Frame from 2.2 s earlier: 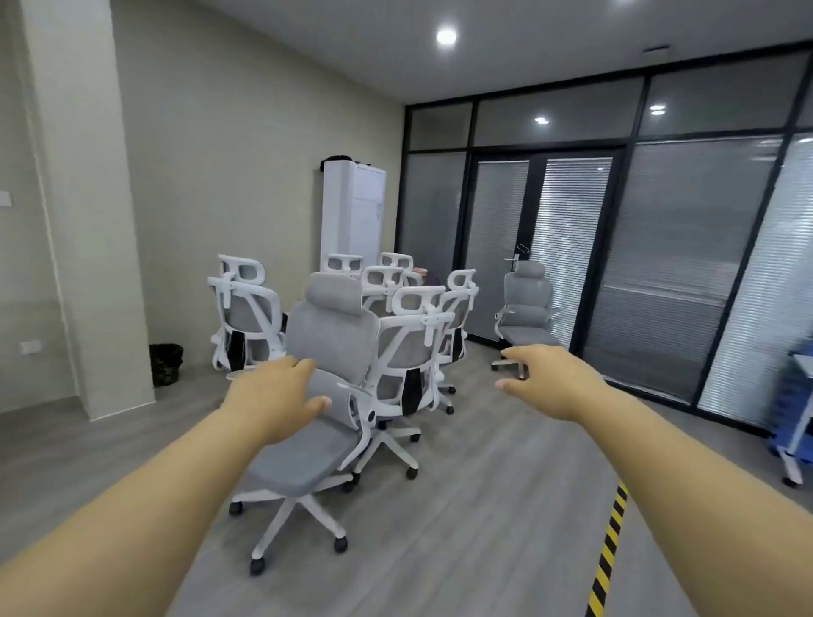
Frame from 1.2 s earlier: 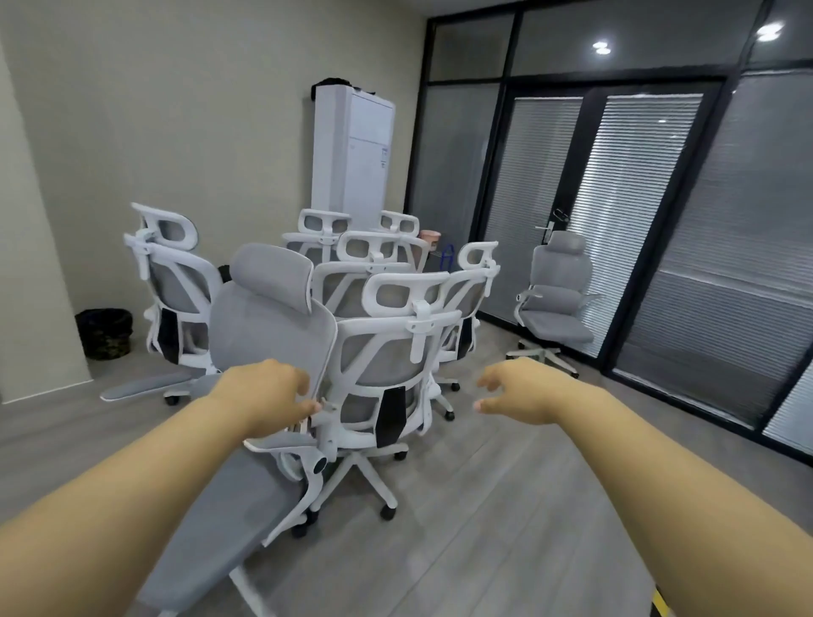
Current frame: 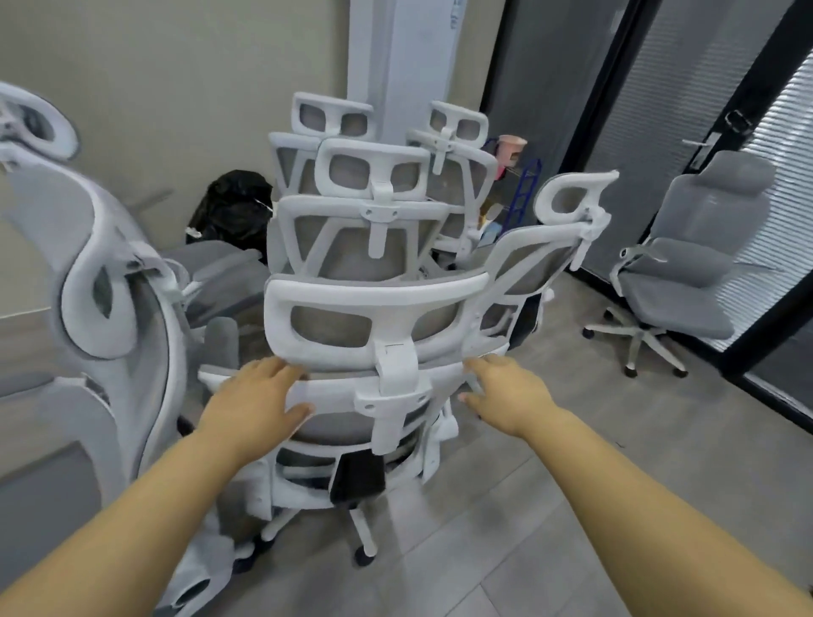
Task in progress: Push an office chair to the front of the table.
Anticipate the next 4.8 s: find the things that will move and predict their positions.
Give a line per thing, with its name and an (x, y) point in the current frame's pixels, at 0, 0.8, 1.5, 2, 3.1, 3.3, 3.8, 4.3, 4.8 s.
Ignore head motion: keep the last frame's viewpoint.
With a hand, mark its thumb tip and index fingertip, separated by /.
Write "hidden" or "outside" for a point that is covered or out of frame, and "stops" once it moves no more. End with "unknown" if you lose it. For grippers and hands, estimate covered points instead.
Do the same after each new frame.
white and grey mesh office chair: (368, 413) (385, 456) outside outside hidden hidden hidden hidden hidden
left hand: (315, 402)/(307, 366) (316, 456)/(316, 431) outside outside unknown
right hand: (465, 390)/(469, 365) (488, 443)/(495, 418) outside unknown

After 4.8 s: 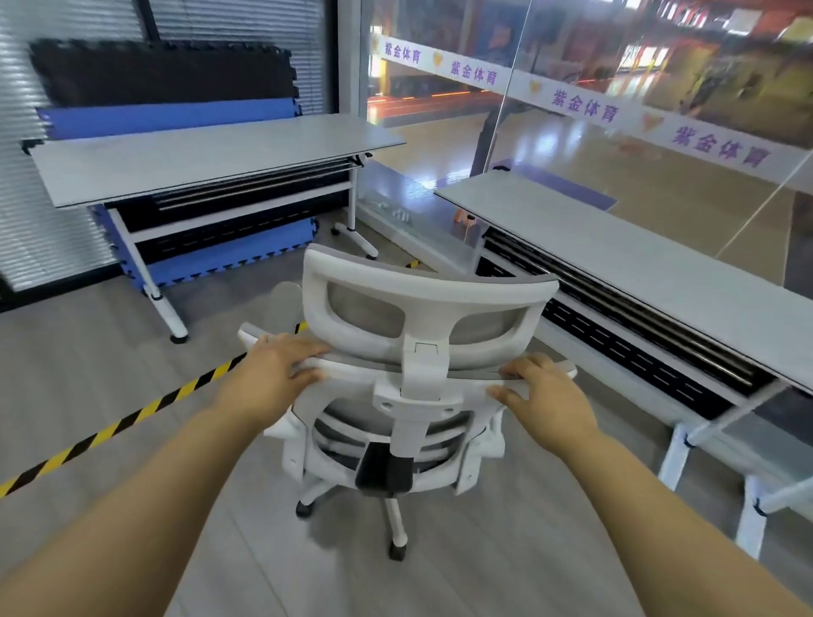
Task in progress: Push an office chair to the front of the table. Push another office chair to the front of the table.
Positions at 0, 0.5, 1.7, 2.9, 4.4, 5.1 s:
white and grey mesh office chair: (398, 407) (428, 297) (460, 247) hidden hidden hidden
left hand: (321, 368)/(337, 345) (384, 251)/(387, 243) (425, 212)/(423, 200) outside unknown
right hand: (492, 381)/(499, 367) (500, 277)/(506, 272) (516, 227)/(518, 221) outside unknown

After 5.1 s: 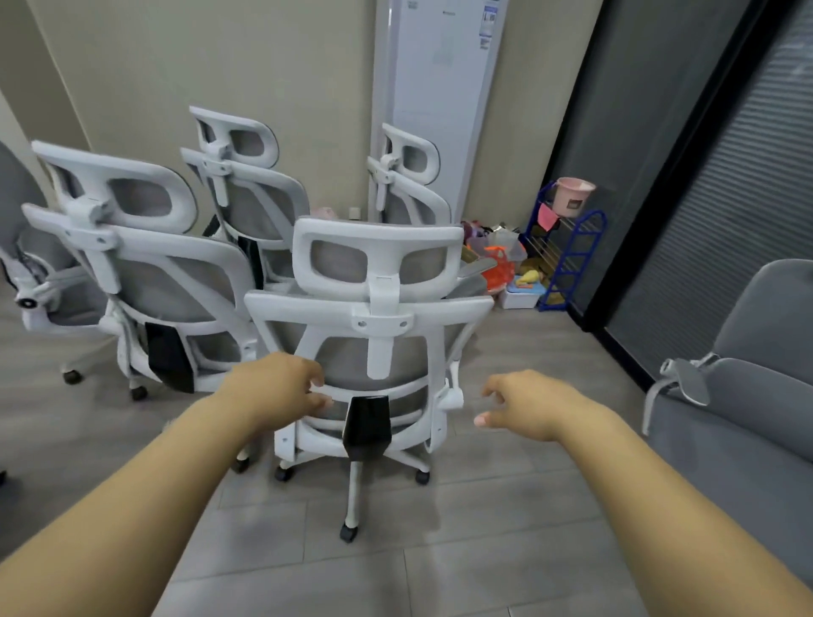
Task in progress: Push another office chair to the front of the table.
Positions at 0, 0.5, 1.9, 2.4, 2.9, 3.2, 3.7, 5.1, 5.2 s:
white and grey mesh office chair: (368, 356) (370, 353) (348, 418) (376, 548) outside outside hidden hidden hidden
left hand: (333, 393)/(323, 379) (325, 316)/(315, 301) (267, 354)/(277, 331) (270, 484)/(295, 448) outside outside unknown
right hand: (474, 415)/(480, 389) (437, 320)/(447, 301) (379, 394)/(403, 383) outside/(449, 598) outside unknown

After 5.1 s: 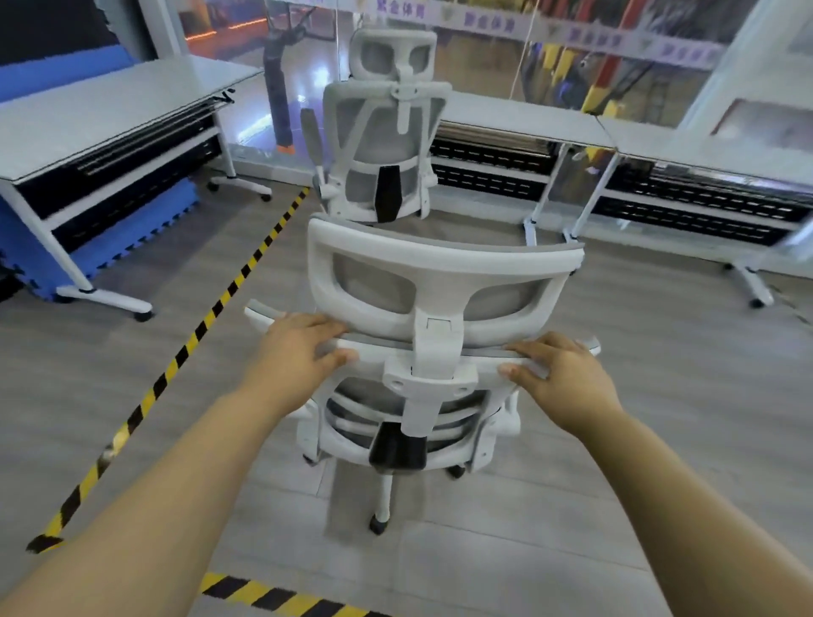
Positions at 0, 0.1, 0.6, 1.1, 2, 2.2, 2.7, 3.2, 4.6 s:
white and grey mesh office chair: (410, 392) (420, 355) (471, 246) (514, 188) (531, 135) (534, 125) (538, 114) (537, 106) (530, 118)
left hand: (360, 345)/(351, 323) (371, 313)/(365, 294) (435, 211)/(436, 198) (482, 160)/(483, 152) (511, 113)/(512, 108) (512, 107)/(511, 103) (513, 99)/(511, 95) (514, 99)/(508, 100) (369, 260)/(340, 269)
right hand: (505, 361)/(507, 344) (506, 334)/(511, 322) (533, 238)/(540, 237) (559, 187)/(565, 187) (569, 129)/(574, 130) (567, 121)/(571, 122) (565, 112)/(568, 114) (570, 107)/(574, 108) (424, 194)/(400, 190)

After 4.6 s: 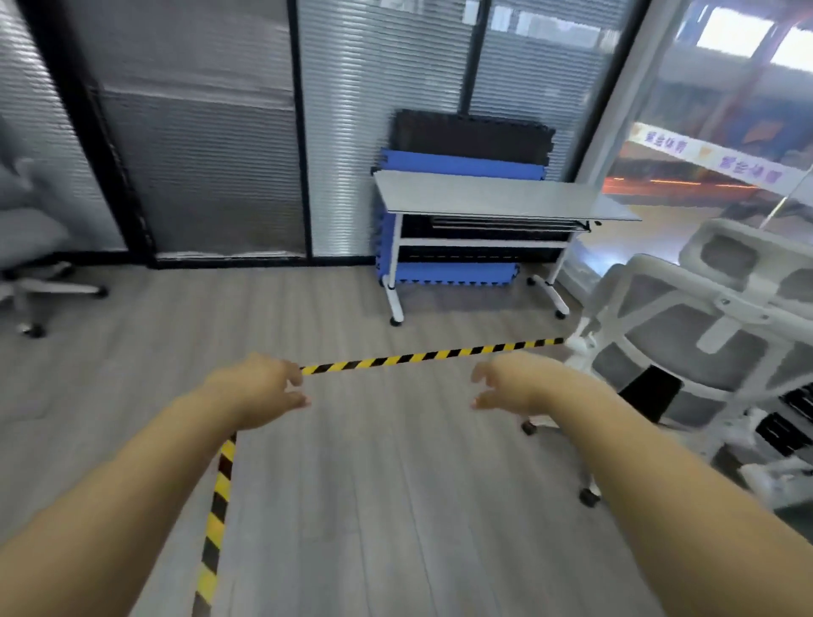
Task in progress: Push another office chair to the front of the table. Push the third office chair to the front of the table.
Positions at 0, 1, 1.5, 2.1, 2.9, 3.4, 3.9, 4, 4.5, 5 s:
left hand: (314, 393)/(303, 378) outside outside unknown
right hand: (467, 400)/(468, 374) outside outside outside unknown

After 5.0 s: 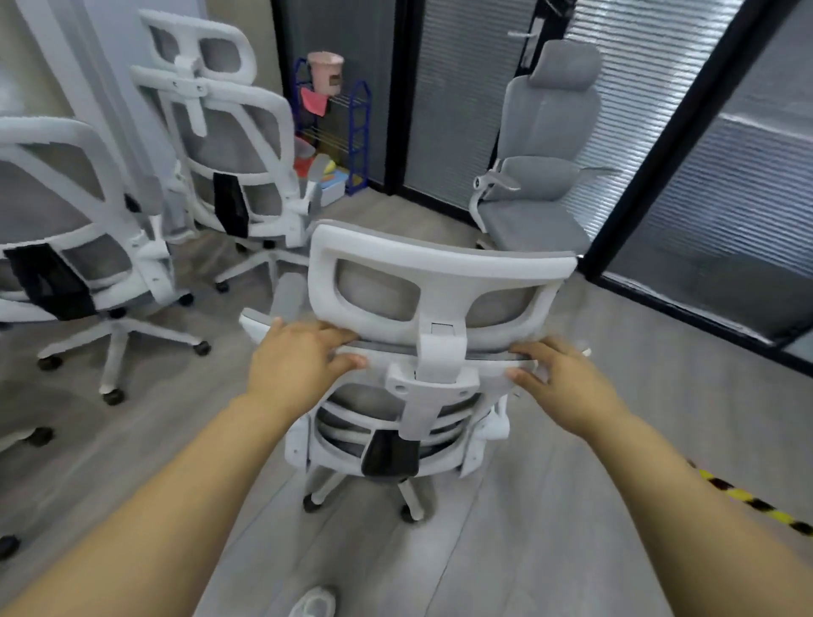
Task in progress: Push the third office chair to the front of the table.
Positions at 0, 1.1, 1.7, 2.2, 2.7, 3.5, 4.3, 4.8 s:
white and grey mesh office chair: (406, 394) outside outside hidden hidden hidden hidden hidden
left hand: (368, 352)/(359, 330) outside outside unknown
right hand: (511, 366)/(511, 345) outside unknown

